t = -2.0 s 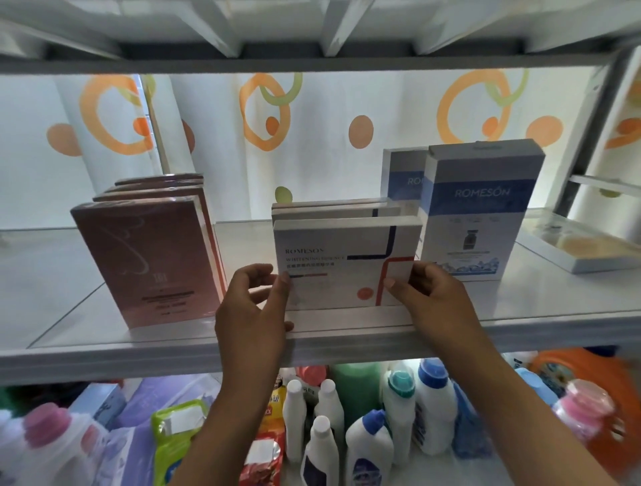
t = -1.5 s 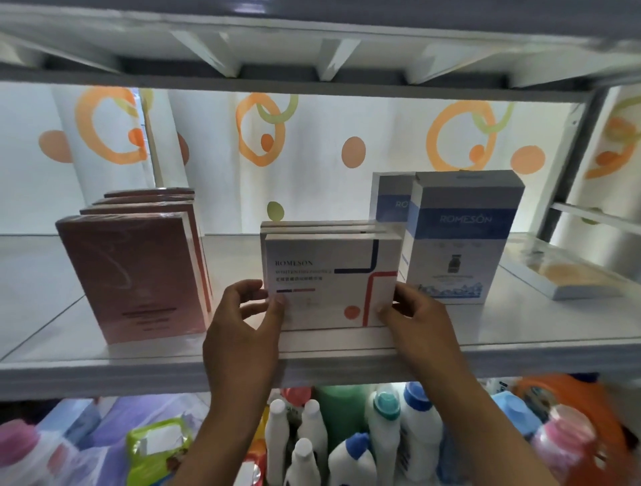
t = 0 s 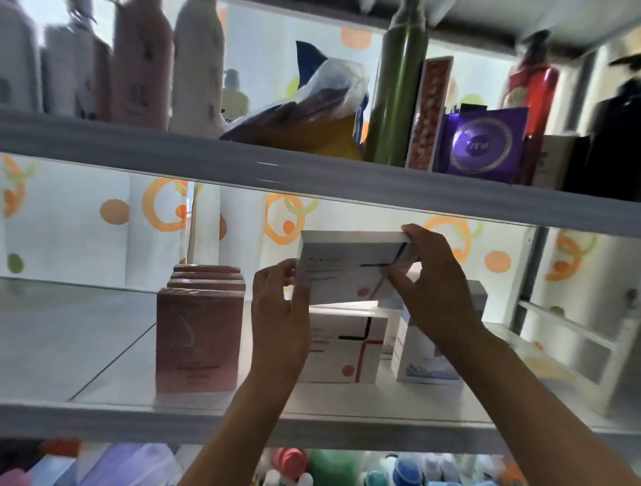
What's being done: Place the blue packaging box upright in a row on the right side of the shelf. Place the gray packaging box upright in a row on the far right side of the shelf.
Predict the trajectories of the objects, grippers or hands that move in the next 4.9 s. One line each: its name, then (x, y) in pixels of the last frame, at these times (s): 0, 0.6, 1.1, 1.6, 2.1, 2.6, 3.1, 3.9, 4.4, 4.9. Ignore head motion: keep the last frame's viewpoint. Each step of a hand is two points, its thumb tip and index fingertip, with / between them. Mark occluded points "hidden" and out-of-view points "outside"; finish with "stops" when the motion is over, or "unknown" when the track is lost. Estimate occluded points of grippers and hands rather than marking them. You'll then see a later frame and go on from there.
white box with red and navy lines: (355, 268) (332, 279) (321, 300) (313, 301) (316, 299) (323, 298) (321, 297) stops
pair of white boxes with red and navy lines: (339, 348) (339, 348) (339, 340) (343, 345) (330, 344) (323, 342) (325, 342) (326, 341) (340, 344) (340, 344)
left hand: (303, 268)/(302, 259) (304, 313)/(288, 277) (317, 334)/(299, 312) (320, 341)/(310, 329) (306, 338)/(294, 327) (300, 332)/(296, 324) (302, 335)/(297, 322) (313, 338)/(274, 312) (408, 383)/(393, 334) (547, 383)/(542, 359)
right hand: (382, 269)/(400, 228) (356, 272)/(366, 260) (356, 296)/(354, 291) (350, 293)/(354, 303) (353, 289)/(352, 301) (369, 294)/(366, 295) (369, 320)/(349, 328) (371, 324)/(364, 325) (446, 387)/(445, 370) (598, 408)/(586, 389)

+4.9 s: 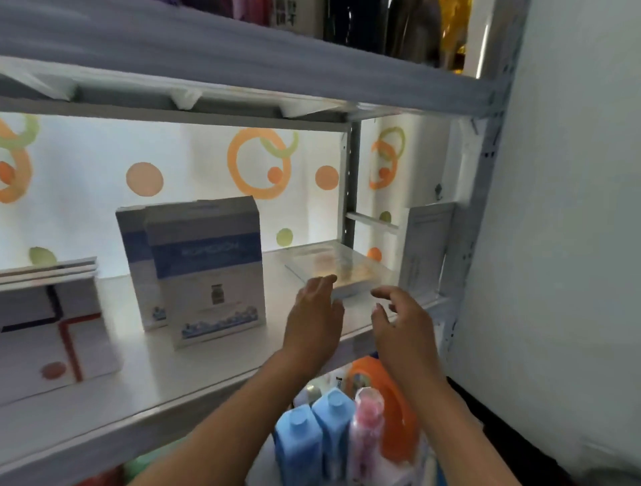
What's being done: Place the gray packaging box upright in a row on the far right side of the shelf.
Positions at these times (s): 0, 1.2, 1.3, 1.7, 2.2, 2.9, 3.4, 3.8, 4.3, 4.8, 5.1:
gray and gold face mask box: (335, 267) (334, 304) (337, 307) (344, 304) (351, 300) (436, 296) (462, 312) (455, 303) (438, 300) (426, 300) (421, 301)
left hand: (340, 294)/(338, 269) (344, 332)/(325, 330) (334, 325)/(323, 326) (324, 356)/(298, 312) (311, 373)/(314, 331) (429, 358)/(447, 336) (439, 379)/(438, 346) (419, 374)/(424, 335) (392, 375)/(394, 327) (466, 392)/(477, 394) (430, 365)/(429, 348)
right hand: (377, 305)/(368, 290) (360, 313)/(362, 324) (367, 320)/(366, 328) (367, 358)/(373, 339) (369, 379)/(381, 343) (468, 415)/(429, 351) (576, 434)/(504, 382) (543, 419)/(474, 378) (515, 418)/(450, 372) (418, 458)/(428, 375) outside/(466, 356)

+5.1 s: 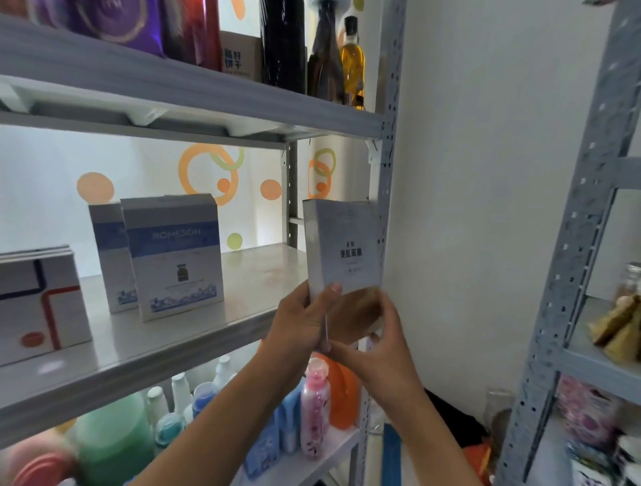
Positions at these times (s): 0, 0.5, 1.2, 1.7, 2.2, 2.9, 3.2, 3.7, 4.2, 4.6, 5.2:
gray and gold face mask box: (346, 271) (369, 250) (362, 236) (327, 240) (316, 239) (317, 242) (315, 241) (302, 237) (286, 237) (288, 239) (292, 238)
pale gray box: (339, 218) (339, 218) (331, 228) (298, 233) (284, 223) (285, 230) (283, 228) (272, 226) (256, 224) stops
left hand: (339, 282)/(341, 279) (361, 256)/(362, 256) (333, 231)/(328, 221) (299, 234)/(303, 230) (314, 246)/(297, 235) (311, 261)/(296, 250) (307, 257)/(297, 256) (291, 248)/(285, 235) (276, 247)/(269, 233) (276, 245)/(264, 234) (279, 243)/(264, 232)
right hand: (313, 350)/(365, 284) (345, 295)/(393, 252) (336, 268)/(378, 237) (302, 273)/(343, 238) (291, 283)/(332, 241) (297, 278)/(329, 248) (296, 278)/(326, 248) (309, 229)/(307, 234) (298, 236)/(294, 238) (301, 235)/(300, 238) (306, 232)/(301, 241)

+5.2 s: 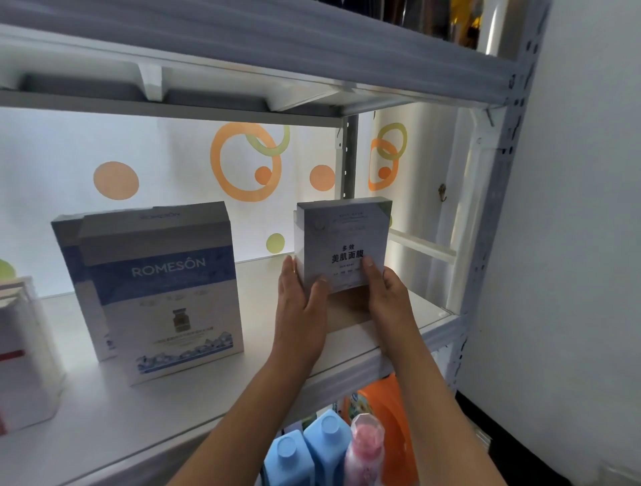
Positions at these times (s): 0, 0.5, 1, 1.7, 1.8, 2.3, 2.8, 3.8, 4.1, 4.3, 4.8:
gray and gold face mask box: (344, 265) (343, 266) (334, 276) stops
pale gray box: (298, 246) (299, 246) (301, 262) stops
left hand: (324, 276)/(304, 252) (324, 276)/(308, 253) (320, 329)/(281, 284) outside outside unknown
right hand: (366, 256)/(358, 264) (372, 255)/(360, 266) (397, 302)/(388, 294) outside outside outside outside unknown

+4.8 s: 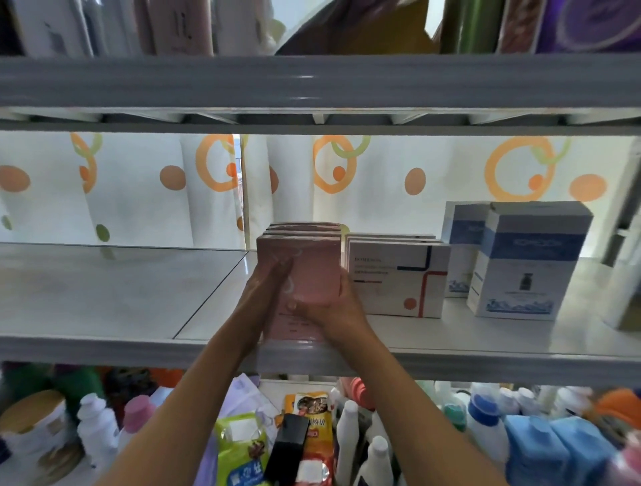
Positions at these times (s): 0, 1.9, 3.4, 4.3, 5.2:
white box with red and navy lines: (392, 235) hidden (387, 278) (397, 267) (441, 245)
pair of white boxes with red and navy lines: (397, 280) (416, 309) (417, 332) (435, 316) (415, 286)
left hand: (293, 253)/(297, 253) (415, 299)/(419, 288) (437, 360)/(423, 314) (434, 334)/(435, 292) (436, 271)/(425, 257)
right hand: (285, 305)/(321, 267) (424, 350)/(407, 337) (407, 285)/(404, 284) (407, 251)/(429, 267) (472, 227)/(436, 245)

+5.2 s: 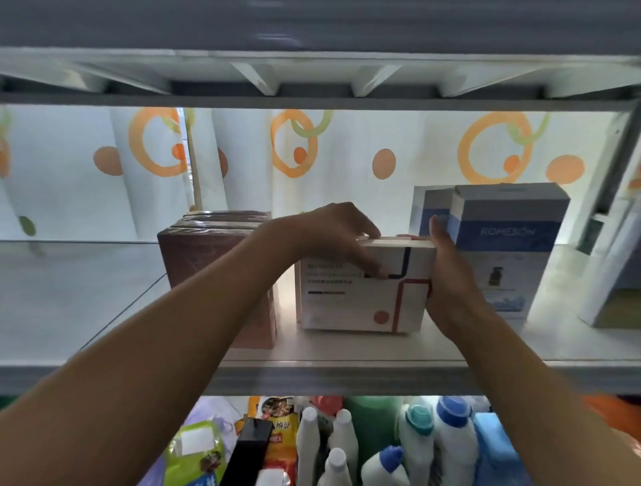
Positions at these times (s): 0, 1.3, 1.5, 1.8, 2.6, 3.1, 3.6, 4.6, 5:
white box with red and navy lines: (401, 238) (395, 239) (396, 239) (402, 240) (316, 239) (316, 239) (316, 239) hidden hidden
pair of white boxes with red and navy lines: (365, 289) (360, 298) (359, 301) (361, 305) (388, 305) stops
blue and white Romeson box: (503, 251) (503, 251) (503, 251) (503, 251) (503, 251) (503, 251) (499, 254) (503, 256) (514, 272)
blue and white Romeson box: (432, 210) (432, 210) (432, 210) (432, 210) (432, 210) (432, 210) (439, 249) (450, 253) (455, 254)
left hand: (389, 270)/(380, 252) (390, 272)/(387, 228) (390, 274)/(386, 229) (403, 278)/(396, 242) (439, 278)/(415, 210) (540, 235)/(510, 171) (514, 247)/(466, 207) (510, 247)/(500, 211) (525, 259)/(513, 220)
right hand: (432, 216)/(394, 237) (385, 266)/(388, 262) (387, 269)/(388, 261) (401, 262)/(385, 267) (470, 268)/(431, 275) (542, 283)/(576, 262) (486, 274)/(509, 256) (507, 269)/(515, 259) (510, 289)/(500, 276)

